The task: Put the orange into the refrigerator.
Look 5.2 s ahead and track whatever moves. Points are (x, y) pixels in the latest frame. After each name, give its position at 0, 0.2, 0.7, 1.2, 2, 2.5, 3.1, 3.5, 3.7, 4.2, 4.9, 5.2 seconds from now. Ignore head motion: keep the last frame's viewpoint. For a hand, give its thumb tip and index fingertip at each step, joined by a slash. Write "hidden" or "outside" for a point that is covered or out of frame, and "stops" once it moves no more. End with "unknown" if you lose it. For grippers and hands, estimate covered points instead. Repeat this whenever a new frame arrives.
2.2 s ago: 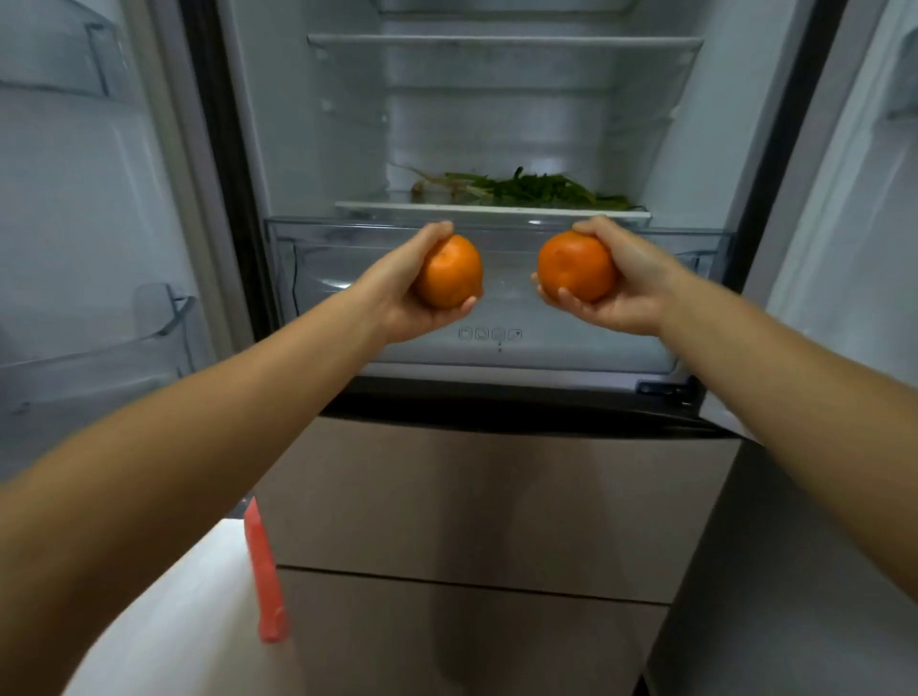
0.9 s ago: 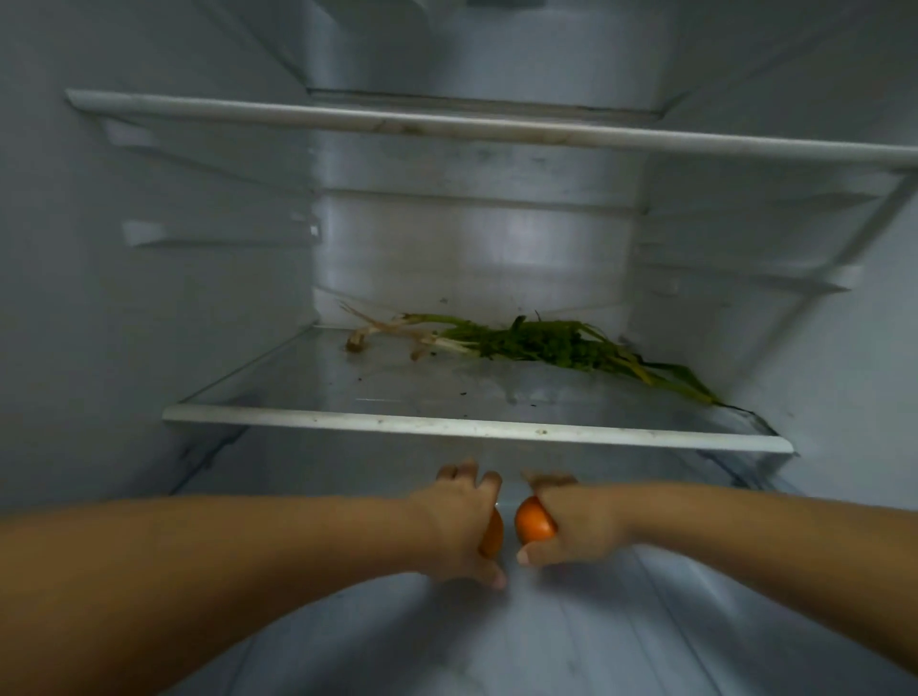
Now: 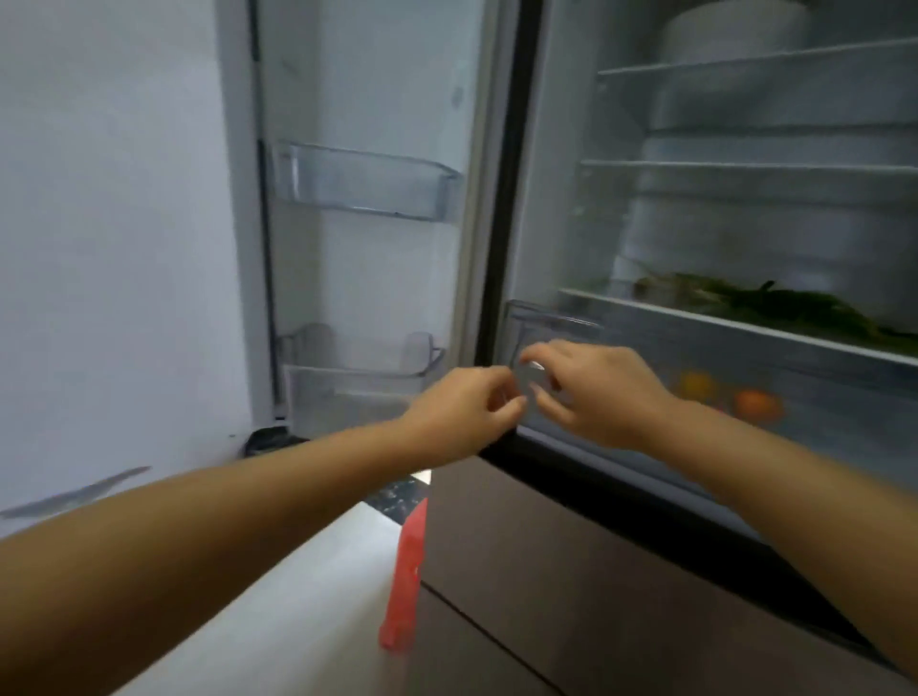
left hand: (522, 397)/(515, 407) (317, 495)/(299, 512) outside unknown
right hand: (528, 386)/(522, 364) (325, 492)/(328, 467) outside outside outside outside outside outside outside outside outside outside

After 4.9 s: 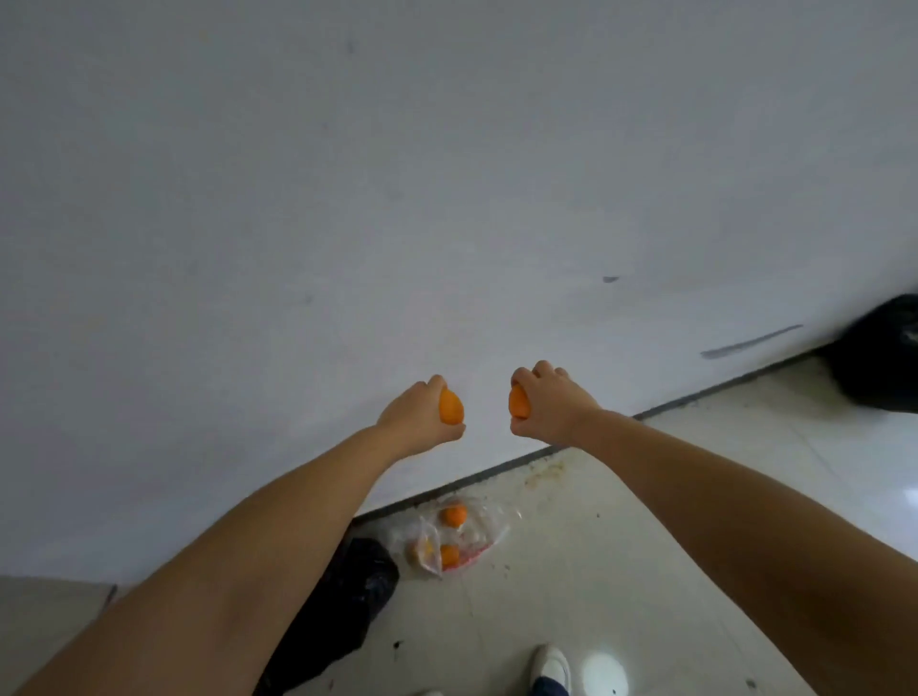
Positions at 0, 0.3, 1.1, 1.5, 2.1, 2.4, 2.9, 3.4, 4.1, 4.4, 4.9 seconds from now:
orange: (449, 408) (615, 350) hidden hidden hidden hidden hidden hidden hidden hidden hidden
orange: (519, 402) (681, 404) hidden hidden hidden hidden hidden hidden hidden hidden hidden
left hand: (464, 427)/(445, 398) (638, 381)/(626, 325) unknown
right hand: (512, 417)/(514, 381) (659, 423)/(682, 369) unknown

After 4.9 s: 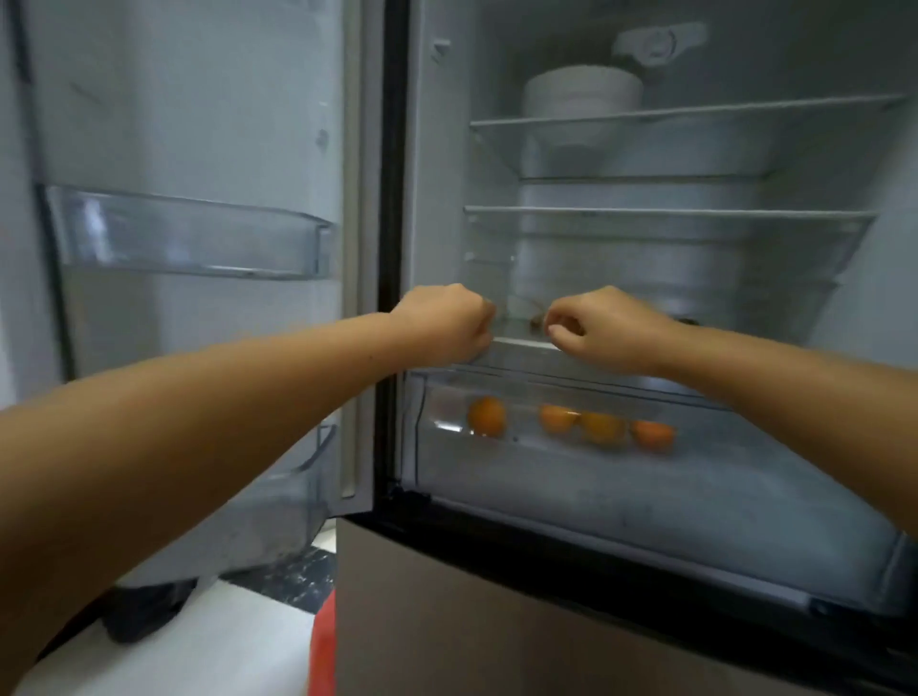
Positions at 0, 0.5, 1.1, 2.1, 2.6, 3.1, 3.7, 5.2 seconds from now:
left hand: (488, 325)/(475, 323) outside unknown
right hand: (549, 324)/(546, 333) outside unknown

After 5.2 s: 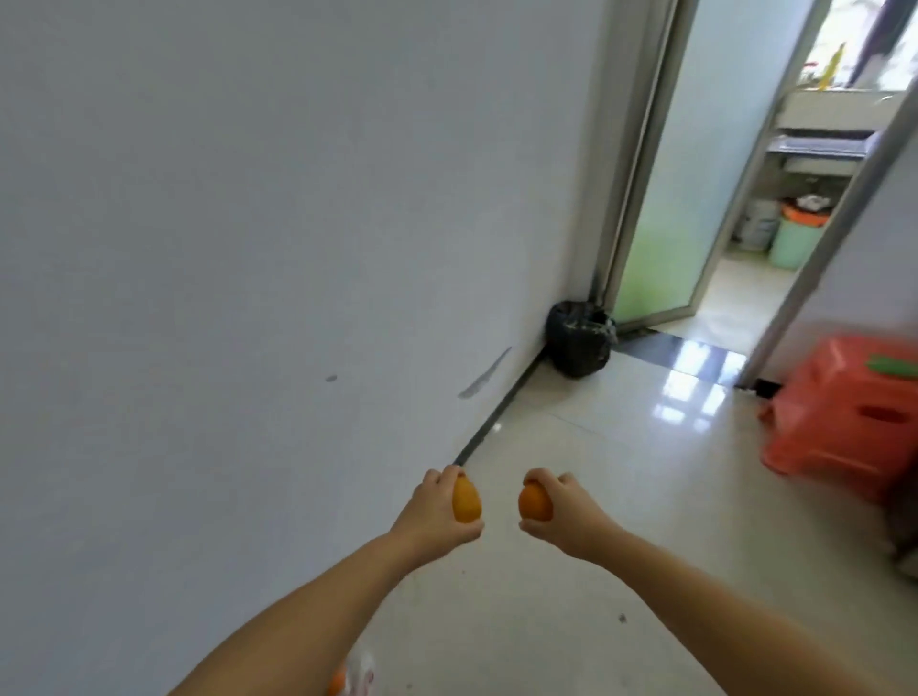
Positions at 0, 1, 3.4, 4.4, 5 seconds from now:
orange: (465, 499) outside outside hidden hidden
orange: (535, 501) outside outside hidden hidden
left hand: (487, 521)/(469, 473) outside outside outside outside
right hand: (516, 519)/(523, 477) outside outside outside outside

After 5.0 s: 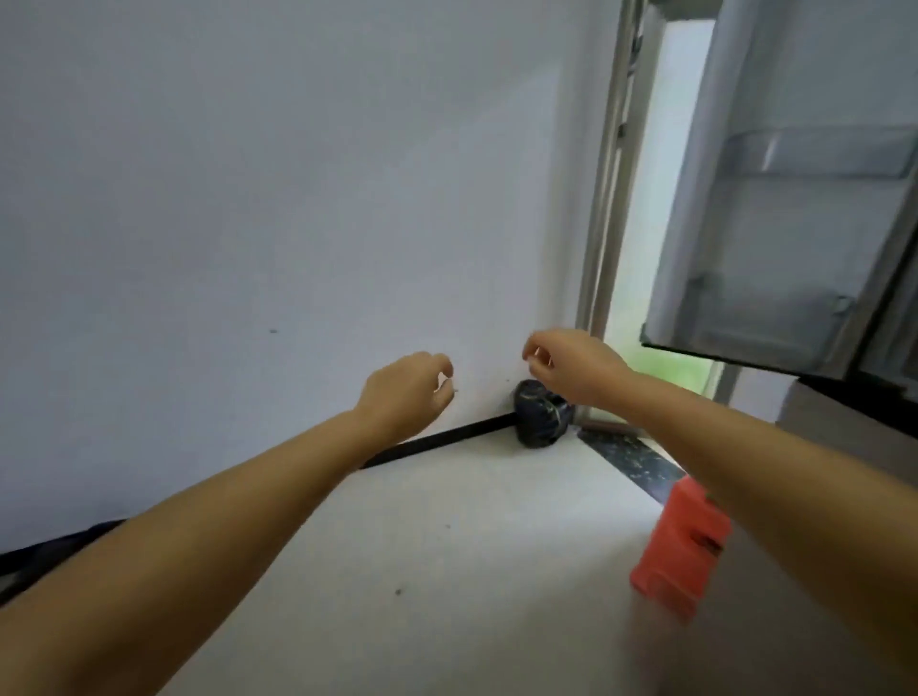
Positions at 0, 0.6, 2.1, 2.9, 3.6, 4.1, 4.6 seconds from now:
orange: hidden (224, 516) (224, 516) (229, 515) (215, 493) (208, 402) (245, 345)
left hand: (451, 374)/(450, 368) (47, 482)/(55, 492) (142, 415)/(141, 423) (229, 509)/(232, 511) (213, 494)/(224, 483) (200, 403)/(216, 393) (230, 352)/(256, 337)
right hand: (530, 354)/(525, 354) (191, 457)/(203, 446) (190, 400)/(192, 407) (232, 518)/(233, 510) (229, 491)/(230, 490) (229, 393)/(234, 395) (257, 354)/(266, 355)

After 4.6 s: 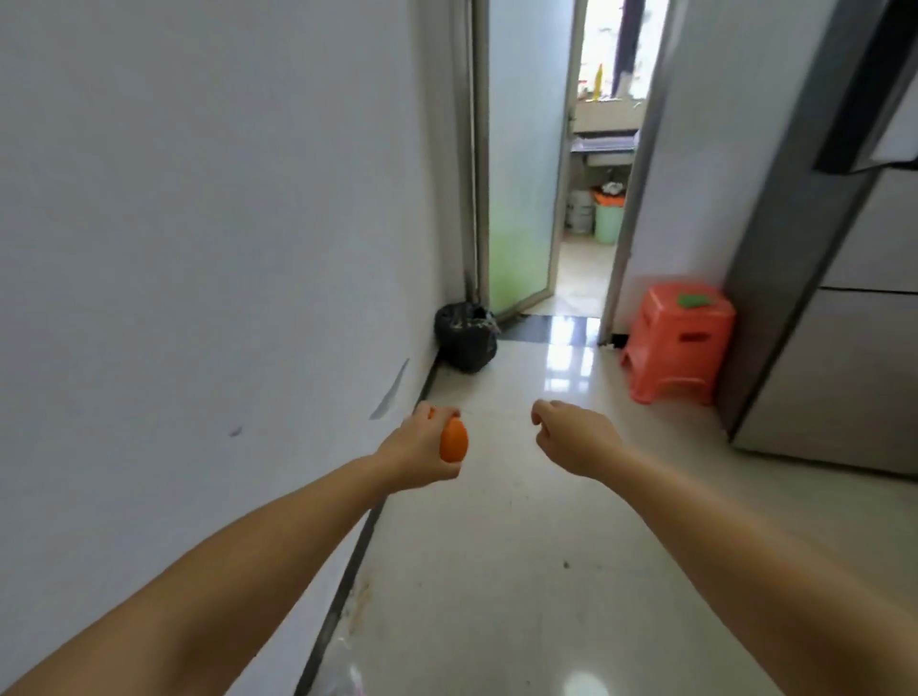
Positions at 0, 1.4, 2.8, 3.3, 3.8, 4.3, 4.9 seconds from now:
orange: (453, 439) outside hidden outside stops
left hand: (464, 467)/(459, 410) outside unknown
right hand: (542, 423)/(536, 417) outside outside outside outside outside outside

